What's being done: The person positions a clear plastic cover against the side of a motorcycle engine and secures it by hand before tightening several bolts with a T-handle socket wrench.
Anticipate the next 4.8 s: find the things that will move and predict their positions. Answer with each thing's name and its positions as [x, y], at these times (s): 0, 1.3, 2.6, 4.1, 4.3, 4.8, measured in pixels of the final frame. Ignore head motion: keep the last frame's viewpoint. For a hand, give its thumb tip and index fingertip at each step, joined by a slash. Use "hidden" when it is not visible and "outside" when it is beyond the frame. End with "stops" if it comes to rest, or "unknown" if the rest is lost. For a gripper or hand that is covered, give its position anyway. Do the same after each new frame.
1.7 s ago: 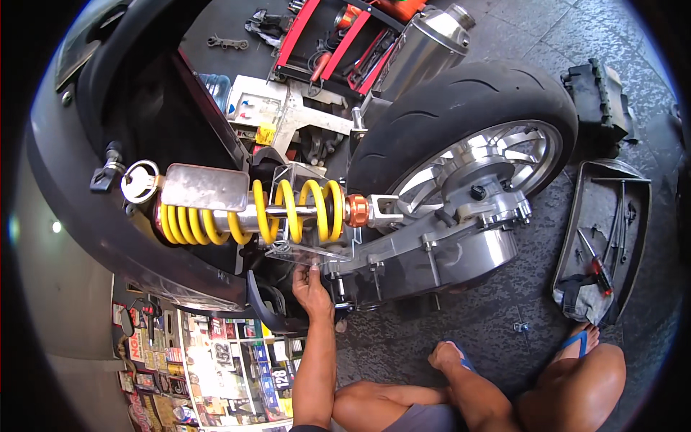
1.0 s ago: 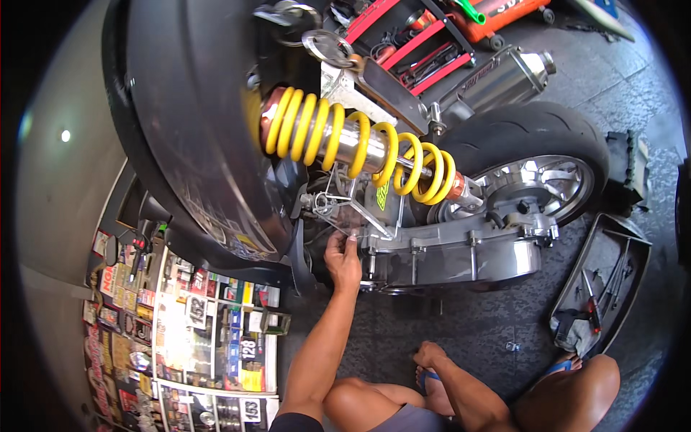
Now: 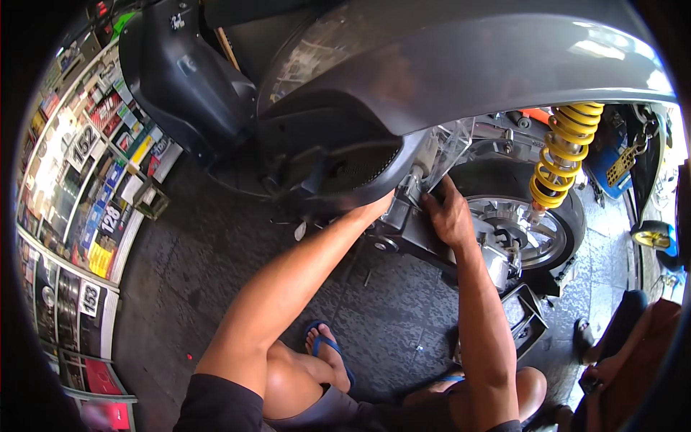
clear plastic cover with neon yellow sticker: [445, 149] [422, 131] [421, 126] [408, 136] [409, 133] [415, 134]
left hand: [401, 167]/[398, 149] [384, 158]/[386, 153] [379, 160]/[382, 149] [372, 160]/[373, 150] [375, 162]/[374, 152] [377, 164]/[378, 157]

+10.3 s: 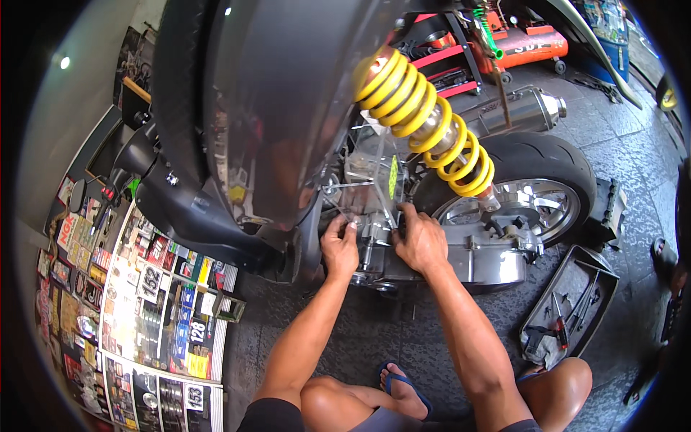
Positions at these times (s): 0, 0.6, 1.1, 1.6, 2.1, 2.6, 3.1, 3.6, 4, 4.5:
clear plastic cover with neon yellow sticker: [371, 179] [378, 181] [380, 179] [399, 178] [400, 177] [402, 172] [397, 174] [393, 172] [395, 170] [389, 190]
left hand: [352, 221]/[353, 212] [363, 219]/[356, 208] [364, 213]/[360, 204] [374, 212]/[367, 202] [373, 213]/[370, 206] [371, 208]/[366, 201] [370, 214]/[365, 208] [366, 217]/[362, 210] [365, 220]/[360, 211] [360, 204]/[341, 192]
right hand: [401, 231]/[407, 207] [289, 375]/[264, 355] [279, 409]/[285, 401] [415, 285]/[421, 239] [426, 317]/[423, 298] [420, 347]/[426, 345] [396, 220]/[408, 197] [403, 220]/[410, 190] [402, 221]/[407, 191] [400, 218]/[403, 187]

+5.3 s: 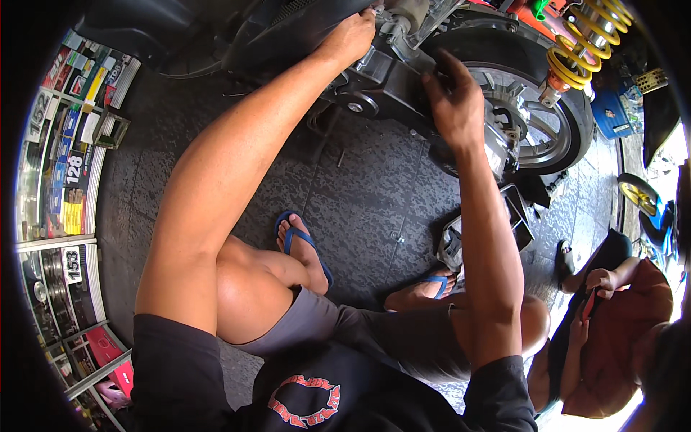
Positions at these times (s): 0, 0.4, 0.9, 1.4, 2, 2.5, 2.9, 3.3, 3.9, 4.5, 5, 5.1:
clear plastic cover with neon yellow sticker: [423, 16] [440, 3] outside outside outside outside outside stops
left hand: [359, 22]/[356, 7] [366, 23]/[365, 15] [365, 19]/[362, 8] [364, 16]/[368, 8] [358, 16]/[362, 7] [355, 16]/[360, 7] [355, 16]/[357, 7] [355, 15]/[354, 4] [346, 13]/[352, 5] [356, 16]/[361, 8] [365, 21]/[367, 10] [366, 20]/[366, 9]
right hand: [432, 72]/[444, 47] [397, 244]/[400, 231] [397, 240]/[398, 231] [390, 237]/[390, 234] [367, 219]/[365, 216] [376, 71]/[392, 30] [387, 72]/[413, 51] [392, 85]/[412, 63] [402, 64]/[421, 47] [407, 50]/[424, 39] stops

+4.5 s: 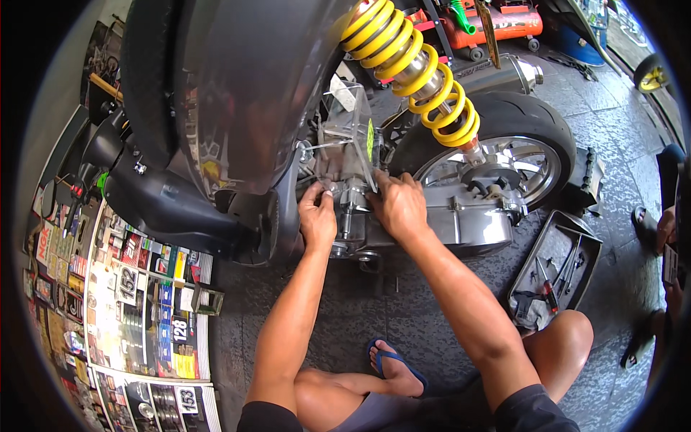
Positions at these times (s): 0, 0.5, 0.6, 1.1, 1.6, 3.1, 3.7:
right hand: [373, 193]/[380, 174] [375, 194]/[381, 172] [375, 193]/[380, 170] [374, 194]/[379, 165] [372, 192]/[380, 164] [373, 187]/[381, 154] [373, 190]/[382, 157]

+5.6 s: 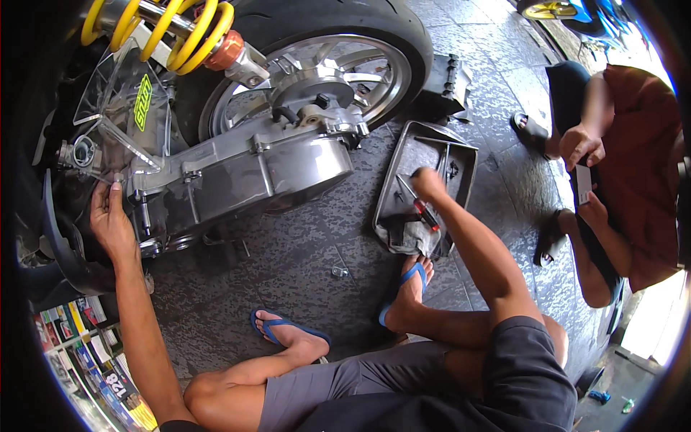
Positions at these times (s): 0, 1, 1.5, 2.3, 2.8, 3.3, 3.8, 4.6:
clear plastic cover with neon yellow sticker: [124, 113] [143, 113] [149, 112] [133, 120] [119, 122] [118, 115] [129, 116] [136, 116]
small metal bolt: hidden [256, 272] [194, 262] hidden hidden hidden hidden hidden
left hand: [115, 182]/[114, 172] [138, 169]/[135, 163] [136, 165]/[132, 158] [131, 172]/[132, 164] [115, 179]/[118, 169] [115, 180]/[120, 172] [123, 180]/[123, 178] [129, 191]/[132, 192]
right hand: [406, 187]/[411, 191] [260, 282]/[261, 272] [208, 266]/[196, 252] [146, 189]/[143, 174] [129, 196]/[128, 180] [127, 197]/[131, 188] [136, 195]/[137, 184] [144, 194]/[143, 181]

